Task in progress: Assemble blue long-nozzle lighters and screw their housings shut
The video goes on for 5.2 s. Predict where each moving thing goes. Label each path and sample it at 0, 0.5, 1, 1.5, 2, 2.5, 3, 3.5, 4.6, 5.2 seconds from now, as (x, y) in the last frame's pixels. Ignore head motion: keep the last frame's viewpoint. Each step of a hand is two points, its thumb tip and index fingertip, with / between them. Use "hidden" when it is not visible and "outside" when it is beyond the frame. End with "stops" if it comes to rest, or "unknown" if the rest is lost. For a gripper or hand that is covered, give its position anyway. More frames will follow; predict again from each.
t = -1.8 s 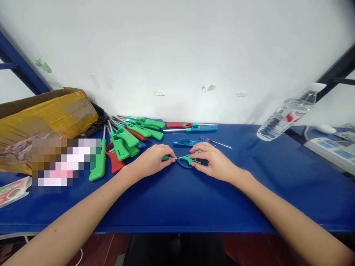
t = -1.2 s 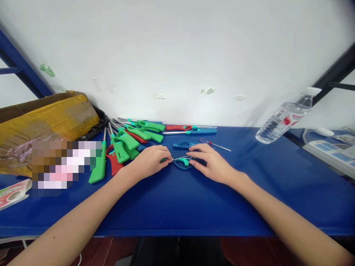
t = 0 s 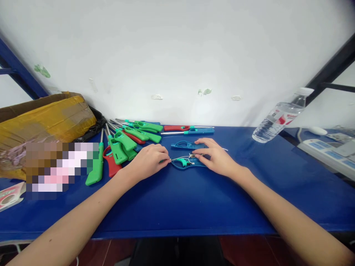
left hand: (171, 160)/(168, 163) (174, 161)/(174, 158) (181, 170)/(185, 160) (182, 168)/(185, 157) (184, 171)/(187, 160) (182, 171)/(186, 155) (182, 171)/(187, 157) (182, 170)/(188, 159) (184, 161)/(186, 161) (185, 171)/(187, 151)
right hand: (198, 156)/(192, 154) (196, 158)/(188, 154) (197, 156)/(191, 155) (198, 155)/(192, 154) (200, 159)/(194, 159) (199, 160)/(193, 160) (201, 160)/(193, 160) (199, 159)/(192, 158) (195, 162)/(187, 160) (200, 159)/(192, 158)

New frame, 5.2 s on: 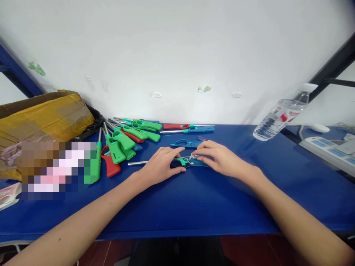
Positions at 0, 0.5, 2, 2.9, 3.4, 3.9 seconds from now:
left hand: (185, 170)/(187, 150) (184, 170)/(186, 152) (183, 169)/(188, 162) stops

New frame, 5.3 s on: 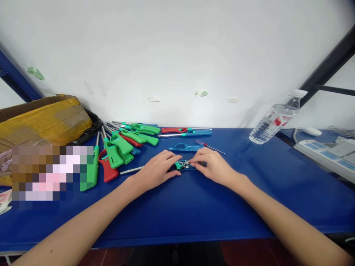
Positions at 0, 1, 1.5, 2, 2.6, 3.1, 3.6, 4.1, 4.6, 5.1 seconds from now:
left hand: (180, 173)/(184, 158) (178, 175)/(181, 156) (161, 167)/(164, 166) (163, 167)/(165, 164) (164, 165)/(166, 167) (161, 165)/(166, 168) (161, 166)/(168, 165) (172, 166)/(165, 168) (179, 170)/(179, 159) (180, 173)/(181, 166)

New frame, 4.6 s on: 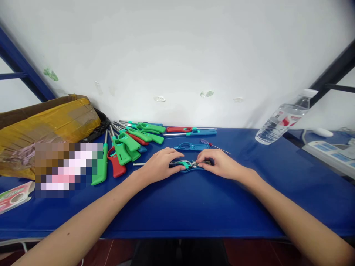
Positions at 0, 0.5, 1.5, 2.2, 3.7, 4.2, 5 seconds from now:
left hand: (184, 168)/(184, 157) (185, 171)/(186, 164) (187, 172)/(187, 165) (186, 172)/(185, 164) (182, 172)/(181, 165) (182, 172)/(180, 165) (182, 171)/(183, 164)
right hand: (200, 164)/(199, 166) (200, 164)/(199, 166) (200, 164)/(198, 166) (200, 164)/(198, 166) (202, 163)/(186, 163) (201, 163)/(187, 164) (201, 163)/(188, 160)

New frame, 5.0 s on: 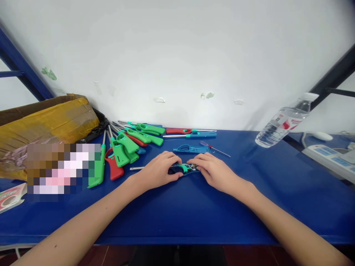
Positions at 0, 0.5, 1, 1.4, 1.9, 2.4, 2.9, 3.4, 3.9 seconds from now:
left hand: (181, 174)/(183, 167) (181, 174)/(187, 166) (186, 175)/(185, 168) (185, 176)/(189, 167) (185, 175)/(190, 168) stops
right hand: (200, 166)/(187, 163) (201, 167)/(186, 166) (201, 167)/(190, 168) (201, 166)/(191, 161) (202, 165)/(194, 165) (202, 166)/(198, 170) (205, 163)/(199, 163) (206, 163)/(205, 167) (209, 154)/(204, 159)

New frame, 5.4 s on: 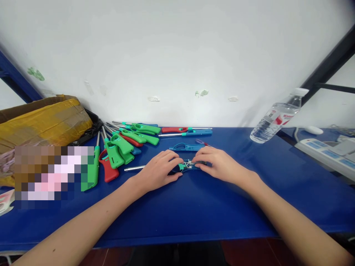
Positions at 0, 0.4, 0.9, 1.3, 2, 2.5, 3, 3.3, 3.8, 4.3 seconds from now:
left hand: (181, 173)/(184, 165) (181, 173)/(184, 164) (182, 174)/(183, 165) (181, 173)/(183, 164) (175, 175)/(177, 160) (163, 167)/(165, 168) (161, 166)/(165, 168) (161, 166)/(166, 161) (164, 167)/(165, 169) (172, 168)/(167, 169)
right hand: (198, 164)/(192, 164) (196, 166)/(188, 166) (194, 169)/(186, 167) stops

